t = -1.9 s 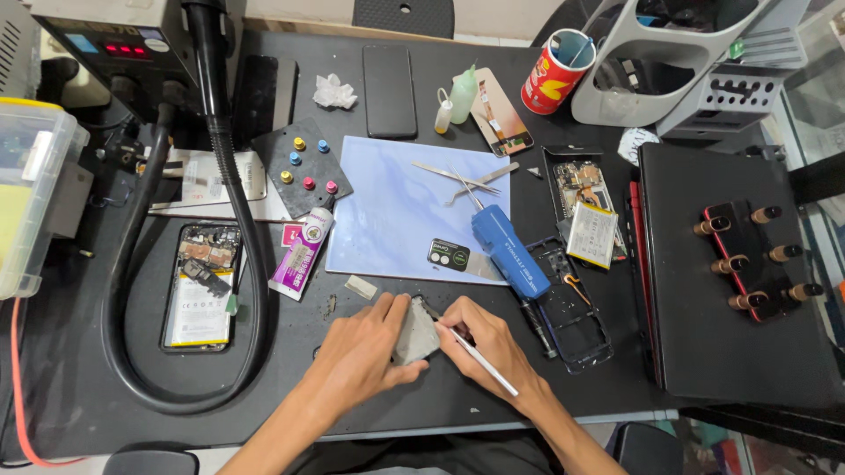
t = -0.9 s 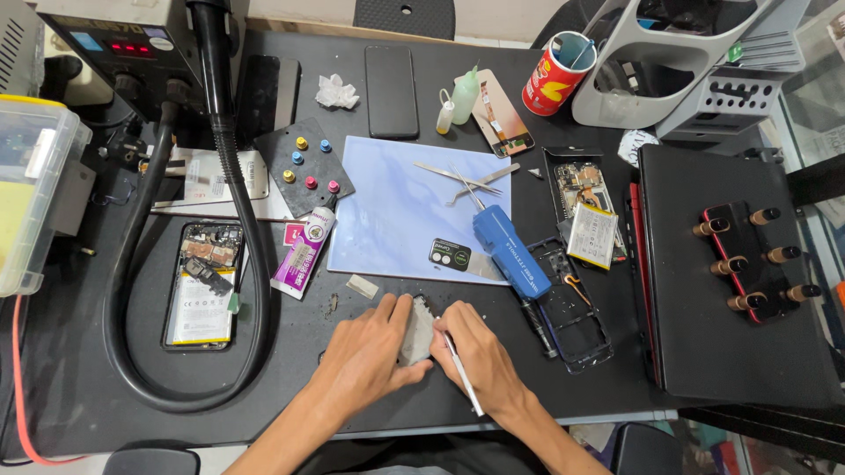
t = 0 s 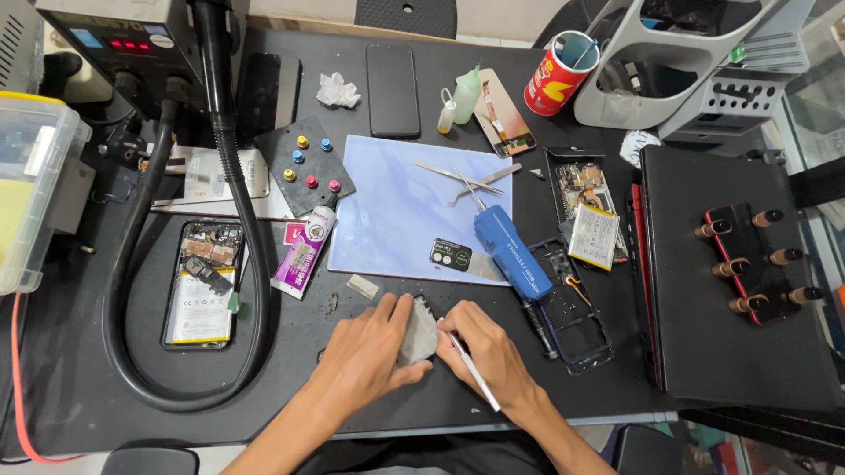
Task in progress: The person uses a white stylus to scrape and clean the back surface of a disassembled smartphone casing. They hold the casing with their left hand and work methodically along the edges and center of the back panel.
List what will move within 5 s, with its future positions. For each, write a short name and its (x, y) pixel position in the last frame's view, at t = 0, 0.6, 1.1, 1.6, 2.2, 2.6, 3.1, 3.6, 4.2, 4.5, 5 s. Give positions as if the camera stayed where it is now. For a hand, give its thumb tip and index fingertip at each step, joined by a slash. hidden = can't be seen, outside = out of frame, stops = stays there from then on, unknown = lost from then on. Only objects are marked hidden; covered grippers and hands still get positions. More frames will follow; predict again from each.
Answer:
gray and black smartphone casing: (407, 335) (401, 330) (406, 335) (399, 331) (400, 331) (399, 331) (401, 331) (403, 328) (415, 251) (374, 289) (382, 301)
white stylus scraper: (470, 365) (479, 352) (470, 365) (484, 346) (478, 356) (492, 341) (481, 346) (499, 332) (515, 291) (494, 304) (488, 312)
left hand: (423, 370)/(404, 305) (413, 368)/(400, 298) (419, 371)/(404, 304) (412, 369)/(400, 296) (410, 368)/(401, 297) (408, 367)/(403, 293) (412, 368)/(401, 298) (411, 367)/(410, 288) (422, 318)/(313, 246) (399, 296)/(393, 249) (406, 304)/(404, 270)
right hand: (441, 338)/(447, 328) (445, 332)/(446, 319) (441, 335)/(446, 329) (445, 326)/(452, 317) (444, 329)/(448, 319) (452, 324)/(457, 314) (445, 325)/(452, 319) (459, 302)/(457, 292) (472, 275)/(464, 259) (441, 295)/(440, 281) (442, 292)/(441, 291)

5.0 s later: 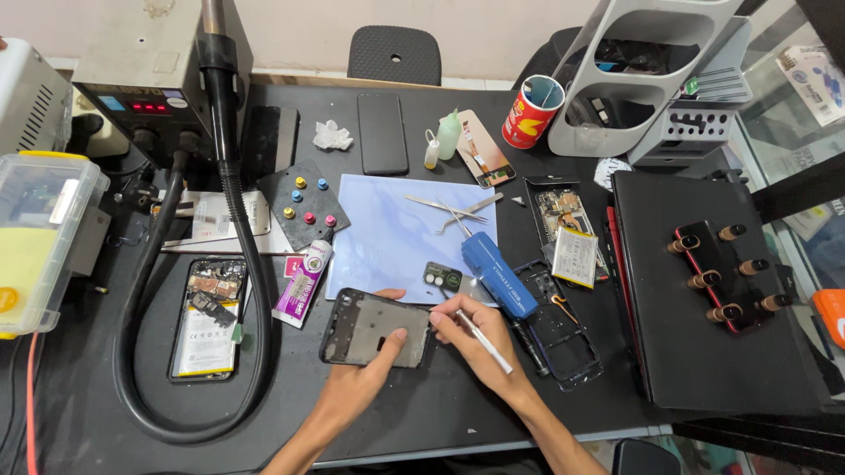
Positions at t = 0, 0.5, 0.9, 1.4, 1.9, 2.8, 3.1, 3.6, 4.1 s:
gray and black smartphone casing: (376, 330) (391, 338) (387, 336) (390, 333) (386, 331) (388, 331) (387, 330) (361, 317) (357, 318)
white stylus scraper: (479, 336) (449, 360) (452, 355) (433, 377) (432, 380) (432, 381) (437, 379) (463, 363) (468, 353)
left hand: (399, 332)/(397, 299) (414, 346)/(416, 313) (413, 345)/(413, 310) (409, 353)/(414, 321) (408, 353)/(415, 322) (406, 353)/(413, 324) (406, 350)/(414, 319) (383, 323)/(387, 289) (376, 321)/(385, 288)
right hand: (434, 319)/(433, 318) (430, 343)/(440, 334) (429, 338)/(437, 324) (417, 361)/(423, 349) (415, 370)/(418, 354) (415, 372)/(416, 355) (419, 369)/(428, 353) (438, 336)/(454, 334) (442, 324)/(459, 325)

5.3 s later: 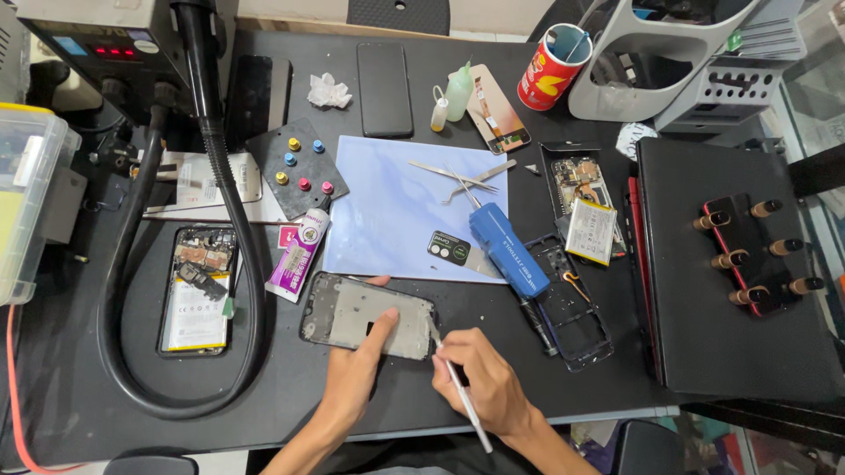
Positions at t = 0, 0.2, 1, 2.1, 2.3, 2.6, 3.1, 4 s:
white stylus scraper: (461, 389) (458, 393) (466, 376) (463, 372) (463, 373) (466, 373) (468, 364) (473, 366)
right hand: (435, 361)/(444, 349) (434, 364)/(441, 355) (436, 345)/(445, 338) (433, 340)/(443, 334) (434, 339)/(444, 335) (435, 337)/(445, 334) (433, 334)/(446, 329) (439, 337)/(451, 331)

